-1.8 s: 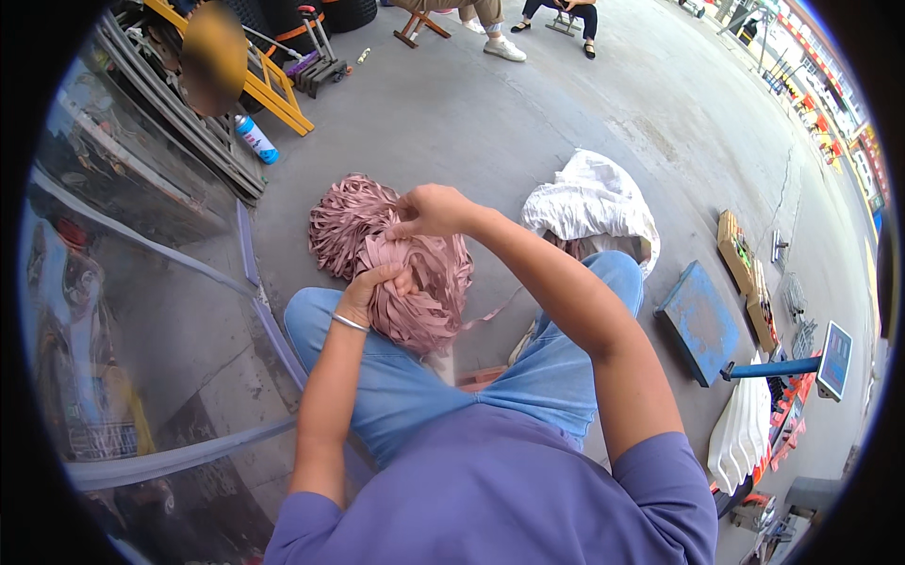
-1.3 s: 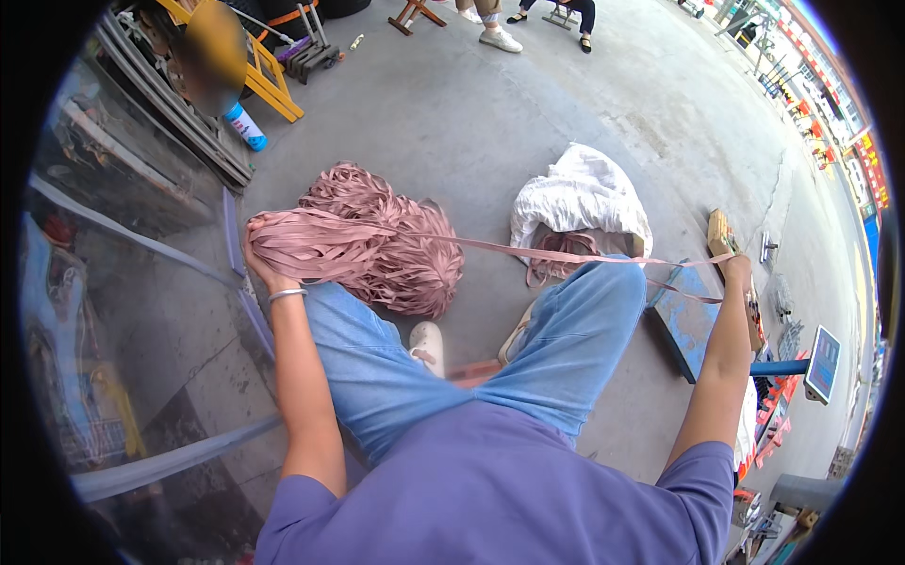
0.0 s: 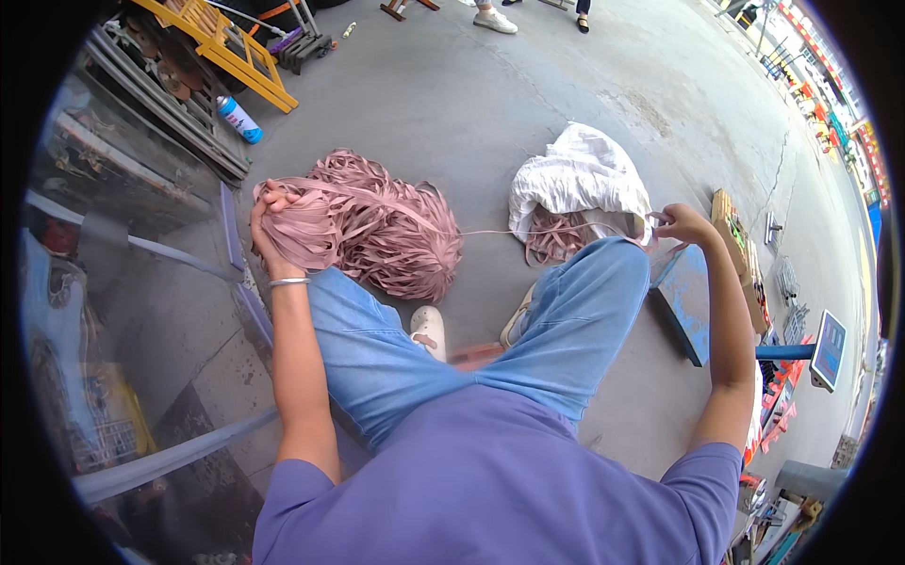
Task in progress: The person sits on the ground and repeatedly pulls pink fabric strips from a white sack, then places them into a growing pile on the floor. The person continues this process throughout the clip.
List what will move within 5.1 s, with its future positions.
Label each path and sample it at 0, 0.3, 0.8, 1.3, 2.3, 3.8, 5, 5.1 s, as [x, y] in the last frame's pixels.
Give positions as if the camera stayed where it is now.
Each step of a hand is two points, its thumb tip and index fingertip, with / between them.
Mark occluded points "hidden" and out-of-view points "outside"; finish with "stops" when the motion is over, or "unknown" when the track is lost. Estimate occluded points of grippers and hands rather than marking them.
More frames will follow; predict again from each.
bundle of pink fabric strips: [304, 226] [364, 229] [452, 261] [456, 260] [446, 272] [449, 284] [462, 296] [464, 298]
left hand: [265, 200]/[268, 182] [333, 203]/[355, 164] [451, 253]/[445, 248] [380, 204]/[372, 200] [436, 248]/[431, 249] [434, 256]/[432, 251] [464, 265]/[456, 268] [451, 254]/[446, 260]
right hand: [663, 228]/[672, 230] [423, 198]/[420, 197] [467, 215]/[465, 215] [455, 223]/[454, 200] [421, 236]/[415, 222] [452, 246]/[450, 241] [444, 237]/[452, 234] [443, 235]/[445, 229]

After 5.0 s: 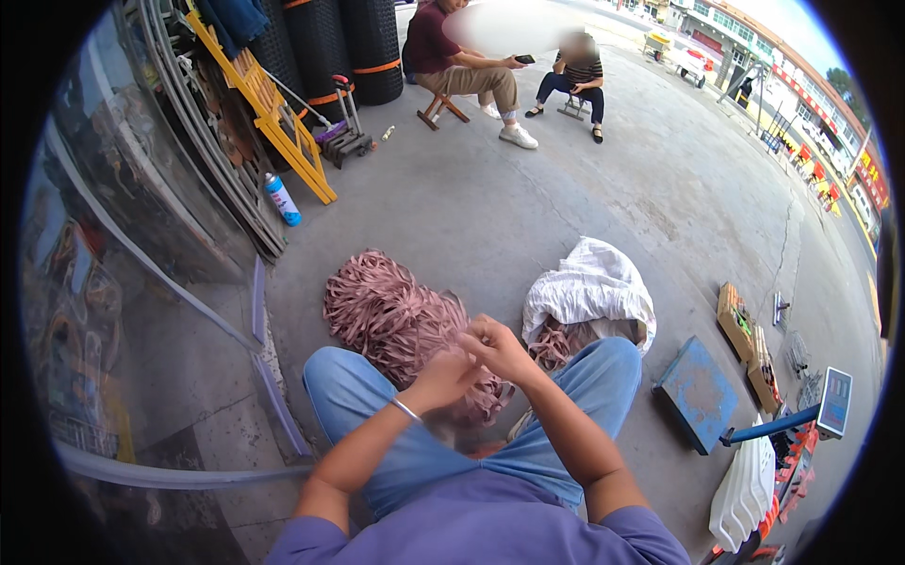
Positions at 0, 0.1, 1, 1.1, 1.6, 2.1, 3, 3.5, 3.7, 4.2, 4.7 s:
bundle of pink fabric strips: [474, 391] [476, 393] [451, 381] [447, 385] [477, 396] [478, 400] [473, 393] [482, 419] [528, 346] [615, 267] [541, 297]
bundle of pink fabric strips: [420, 336] [420, 336] [420, 336] [420, 336] [420, 336] [420, 336] [420, 336] [420, 336] [420, 336] [421, 345] [339, 296]
left hand: [477, 365]/[470, 368] [466, 355]/[462, 361] [488, 364]/[478, 342] [487, 358]/[479, 338] [468, 361]/[465, 359] [469, 372]/[470, 369] [459, 364]/[450, 362] [484, 409]/[487, 400] [422, 346]/[415, 329] [468, 376]/[475, 370] [274, 264]/[287, 257]
right hand: [462, 339]/[468, 338] [461, 338]/[463, 333] [494, 355]/[489, 349] [497, 345]/[490, 344] [480, 372]/[481, 365] [481, 363]/[479, 360] [476, 357]/[481, 353] [494, 392]/[496, 377] [567, 278]/[573, 269] [655, 248]/[668, 244] [567, 218]/[579, 214]

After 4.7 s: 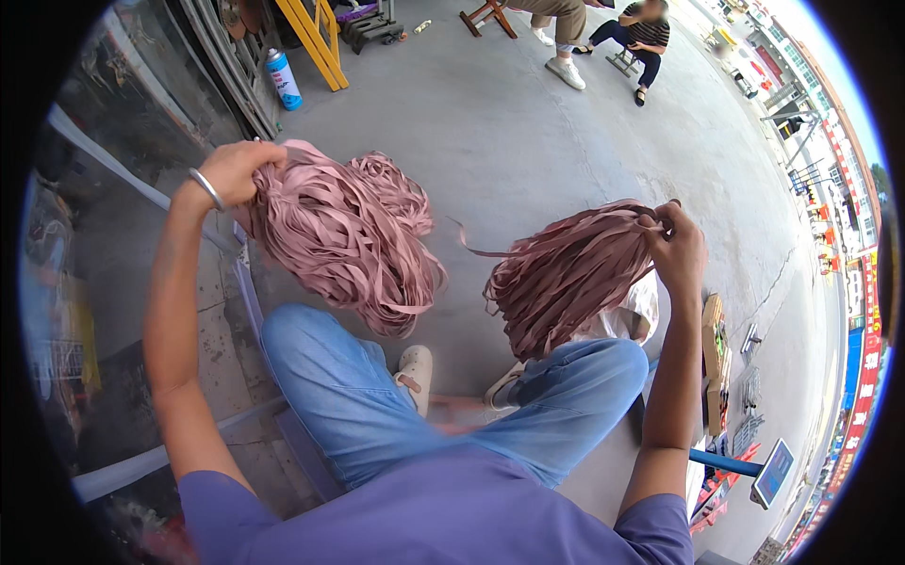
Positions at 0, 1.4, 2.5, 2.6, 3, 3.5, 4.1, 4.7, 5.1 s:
bundle of pink fabric strips: [568, 271] [445, 223] stops
bundle of pink fabric strips: [344, 237] [362, 236] stops
long looped pink fabric strip: hidden [484, 373] [379, 278] [372, 290] [455, 332] [407, 282] [391, 289] [429, 343] [406, 305]
left hand: [260, 180]/[278, 171] [464, 345]/[475, 353] [257, 230]/[268, 233] [237, 221]/[248, 214] [430, 250]/[442, 249] [358, 223]/[369, 236] [316, 212]/[331, 204] [440, 286]/[457, 297] [298, 241]/[302, 249]
right hand: [650, 221]/[660, 221] [460, 382]/[465, 341] [677, 328]/[678, 336] [694, 344]/[693, 352] [489, 360]/[492, 352] [591, 304]/[597, 309] [597, 291]/[593, 294] [474, 355]/[468, 348] [673, 318]/[667, 325]

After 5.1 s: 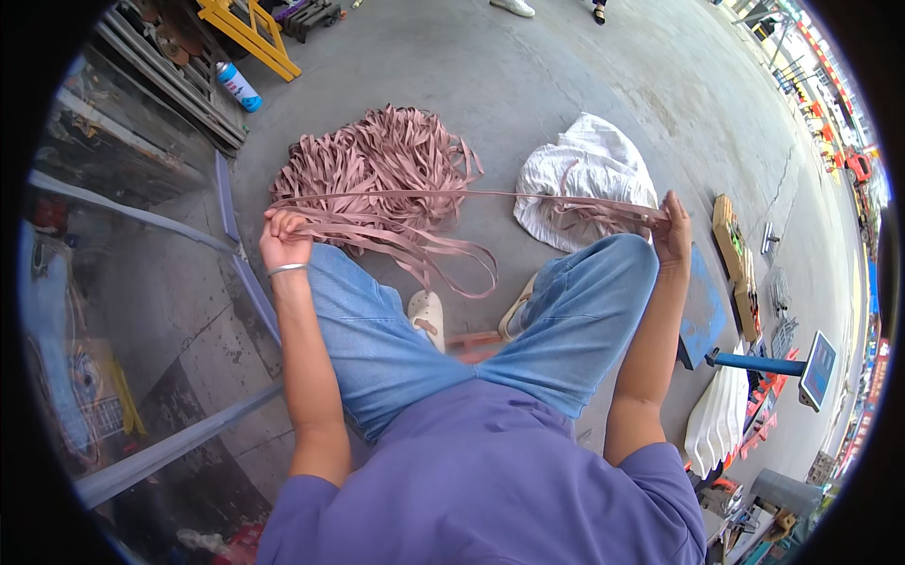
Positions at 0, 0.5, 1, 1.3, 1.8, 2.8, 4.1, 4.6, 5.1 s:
long looped pink fabric strip: [375, 233] [437, 241] [350, 240] [357, 230] [397, 252] [388, 261] [361, 211] [415, 213] [380, 209]
left hand: [271, 208]/[274, 213] [402, 202]/[418, 208] [223, 228]/[232, 231] [307, 191]/[323, 187] [308, 200]/[322, 213] [259, 216]/[265, 224] [275, 149]/[295, 138] [391, 165]/[415, 167] [281, 170]/[288, 172]
right hand: [666, 198]/[662, 207] [460, 259]/[459, 248] [656, 186]/[646, 202] [539, 218]/[547, 215] [594, 199]/[598, 211] [630, 203]/[631, 221] [652, 181]/[650, 213] [463, 236]/[464, 231] [676, 174]/[673, 184]

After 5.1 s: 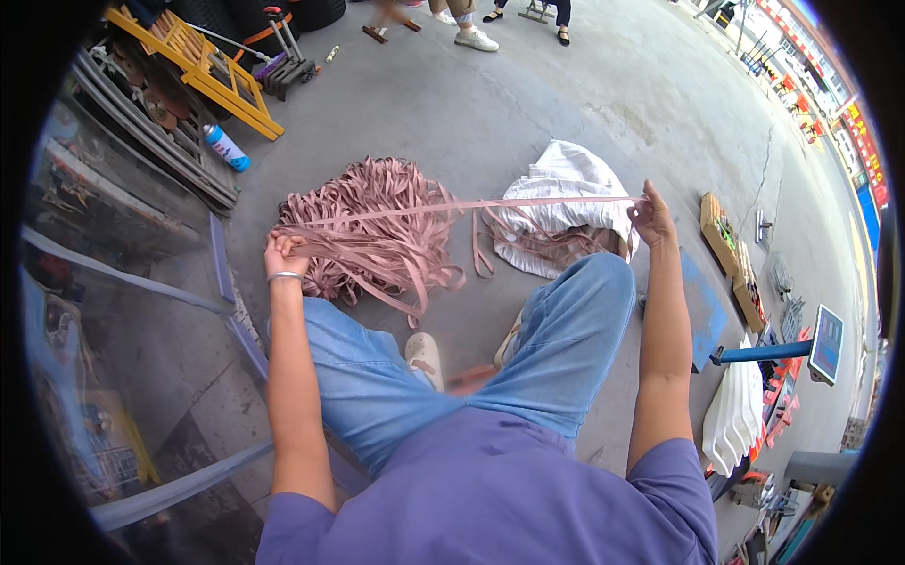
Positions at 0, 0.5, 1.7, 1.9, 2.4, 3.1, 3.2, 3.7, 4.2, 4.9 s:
long looped pink fabric strip: [361, 261] [331, 245] [350, 245] [369, 249] [334, 258] [392, 255] [393, 252] [342, 251] [394, 261] [361, 249]
left hand: [270, 231]/[276, 232] [314, 196]/[324, 190] [304, 208]/[340, 196] [336, 211]/[365, 215] [268, 238]/[272, 232] [352, 214]/[375, 227] [347, 210]/[360, 226] [281, 219]/[291, 210] [358, 226]/[375, 244] [309, 209]/[322, 202]
right hand: [643, 184]/[642, 194] [484, 265]/[477, 261] [415, 274]/[415, 269] [368, 228]/[368, 221] [651, 229]/[663, 240] [380, 203]/[388, 203] [406, 193]/[418, 198] [696, 210]/[692, 235] [377, 218]/[396, 214] [556, 219]/[568, 229]

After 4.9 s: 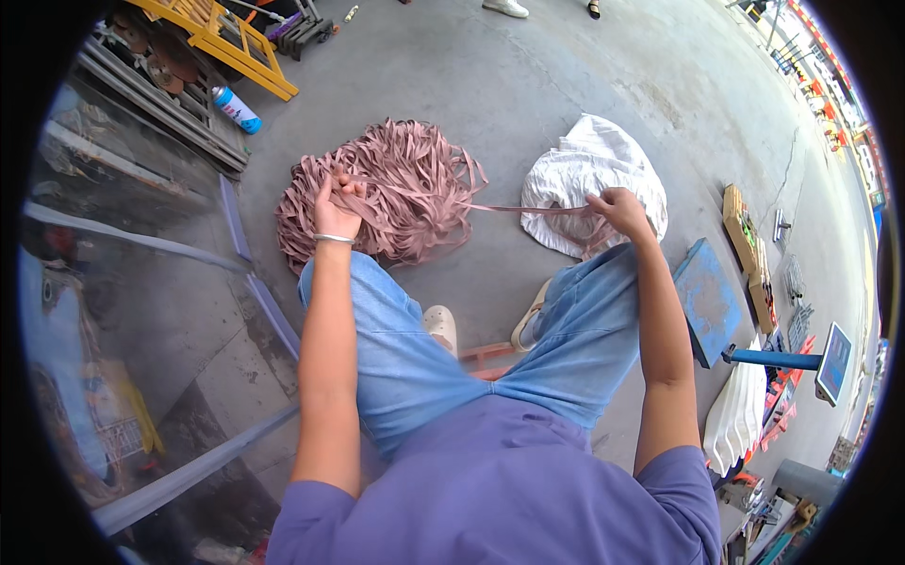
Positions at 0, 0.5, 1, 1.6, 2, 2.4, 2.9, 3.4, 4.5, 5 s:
long looped pink fabric strip: [382, 219] [410, 247] [367, 221] [415, 251] [360, 237] [371, 227] [439, 263] [354, 232] [355, 230] [365, 242]
left hand: [326, 175]/[340, 166] [386, 194]/[402, 212] [293, 191]/[303, 189] [382, 207]/[405, 205] [257, 200]/[262, 196] [311, 187]/[327, 172] [352, 207]/[364, 224] [271, 201]/[284, 200] [265, 210]/[272, 206] [318, 193]/[343, 195]
right hand: [590, 198]/[600, 210] [409, 195]/[431, 200] [700, 225]/[706, 251] [394, 215]/[397, 205] [656, 222]/[671, 245] [575, 223]/[589, 227] [485, 185]/[504, 201] [653, 196]/[655, 211] [658, 185]/[668, 206] [339, 216]/[356, 209]

